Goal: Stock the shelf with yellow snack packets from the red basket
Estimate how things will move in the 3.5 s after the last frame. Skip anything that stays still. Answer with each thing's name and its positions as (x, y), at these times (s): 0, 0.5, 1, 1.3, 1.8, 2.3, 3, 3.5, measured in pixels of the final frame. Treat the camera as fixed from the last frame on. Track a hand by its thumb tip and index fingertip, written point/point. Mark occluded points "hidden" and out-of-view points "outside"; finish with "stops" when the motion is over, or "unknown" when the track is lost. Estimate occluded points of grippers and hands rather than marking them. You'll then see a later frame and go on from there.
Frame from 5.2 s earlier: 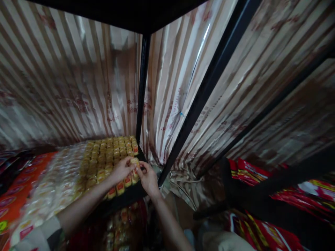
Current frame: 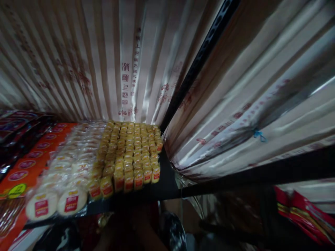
yellow snack packet: hidden (129, 232) (138, 222) (157, 185) (167, 151) (163, 151) (161, 151) (160, 149)

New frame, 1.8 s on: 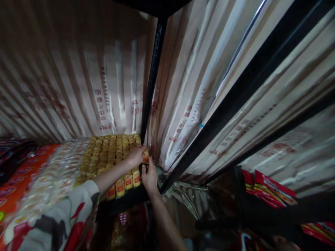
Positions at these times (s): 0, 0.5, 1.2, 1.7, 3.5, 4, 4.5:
left hand: (143, 153)/(147, 150) (143, 153)/(144, 154) (139, 150)/(142, 152) (155, 199)/(160, 184) unknown
right hand: (145, 166)/(148, 157) (144, 163)/(145, 154) (143, 161)/(141, 152) (143, 185)/(143, 171) unknown

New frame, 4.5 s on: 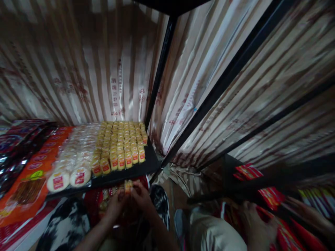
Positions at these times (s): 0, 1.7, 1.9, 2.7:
yellow snack packet: (128, 186) (150, 141) (149, 141) (147, 143)
left hand: (130, 194)/(128, 194) (148, 139)/(149, 139) (146, 139)/(147, 140) (146, 138)/(147, 141)
right hand: (155, 191)/(151, 186) (150, 145)/(152, 141) (148, 146)/(150, 140) (147, 145)/(145, 140)

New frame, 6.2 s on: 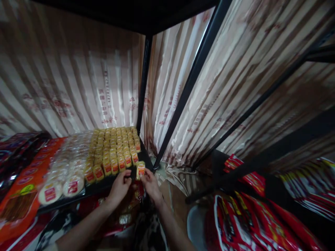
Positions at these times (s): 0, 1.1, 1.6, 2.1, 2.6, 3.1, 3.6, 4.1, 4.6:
yellow snack packet: (140, 169) (139, 150) stops
yellow snack packet: hidden hidden hidden hidden hidden hidden hidden (127, 191) (128, 183)
left hand: (130, 178)/(131, 172) (136, 149)/(140, 149) (138, 148)/(140, 150) (140, 151)/(144, 151) (125, 208)/(128, 209) unknown
right hand: (139, 174)/(139, 169) (140, 152)/(140, 149) (140, 152)/(139, 150) (142, 154)/(141, 149) (130, 195)/(127, 194) unknown

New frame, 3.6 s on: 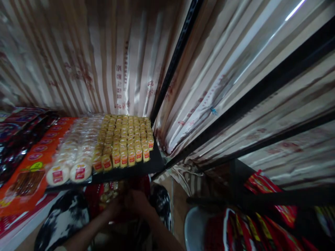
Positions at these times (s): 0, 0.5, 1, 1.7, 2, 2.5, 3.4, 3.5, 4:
yellow snack packet: hidden (136, 191) (139, 184) (144, 191) (143, 178) (155, 144) (153, 150) stops
left hand: (126, 206)/(128, 205) (133, 204)/(134, 198) (135, 196)/(135, 185) (146, 184)/(143, 171) (142, 172)/(139, 167) (154, 143)/(156, 138) (152, 145)/(155, 143) (152, 145)/(155, 143) (151, 144)/(156, 140)
right hand: (129, 198)/(127, 200) (141, 180)/(140, 186) (150, 181)/(147, 176) (150, 180)/(147, 175) (154, 167)/(147, 169) (162, 158)/(161, 151) (154, 158)/(152, 152) stops

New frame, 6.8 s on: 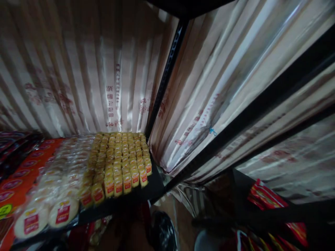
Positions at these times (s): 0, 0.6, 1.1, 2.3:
yellow snack packet: hidden (150, 206) (154, 189) (152, 179)
left hand: (123, 226)/(126, 219) (147, 199)/(150, 191) (149, 188)/(152, 180) (151, 182)/(153, 172)
right hand: (121, 231)/(119, 228) (150, 215)/(148, 199) (164, 190)/(157, 194) (154, 187)/(158, 176)

